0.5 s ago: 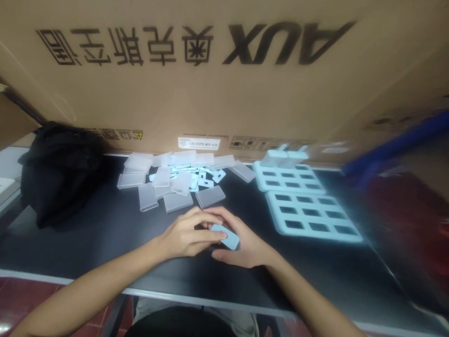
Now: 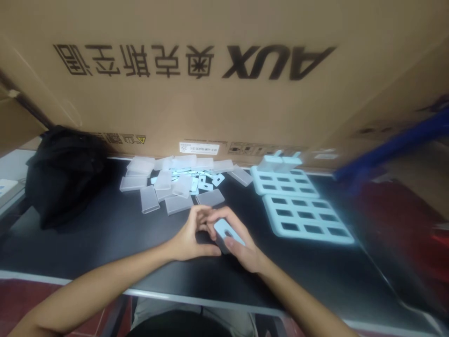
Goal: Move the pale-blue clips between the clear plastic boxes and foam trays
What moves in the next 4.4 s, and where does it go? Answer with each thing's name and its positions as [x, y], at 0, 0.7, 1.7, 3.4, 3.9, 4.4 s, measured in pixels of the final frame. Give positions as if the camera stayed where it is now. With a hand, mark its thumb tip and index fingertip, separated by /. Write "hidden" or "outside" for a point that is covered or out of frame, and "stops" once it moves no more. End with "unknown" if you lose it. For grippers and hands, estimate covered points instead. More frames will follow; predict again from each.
clear plastic box: [222, 242] [206, 233] [212, 230] hidden hidden hidden
pale-blue slotted lid: [229, 233] [215, 229] [221, 222] hidden [310, 163] [307, 161]
left hand: [222, 257]/[213, 215] [217, 243]/[215, 231] [215, 237]/[213, 226] [215, 228]/[220, 225] [215, 226]/[220, 227] [214, 228]/[218, 230]
right hand: [225, 239]/[210, 223] [208, 202]/[193, 192] [207, 185]/[213, 189] unknown

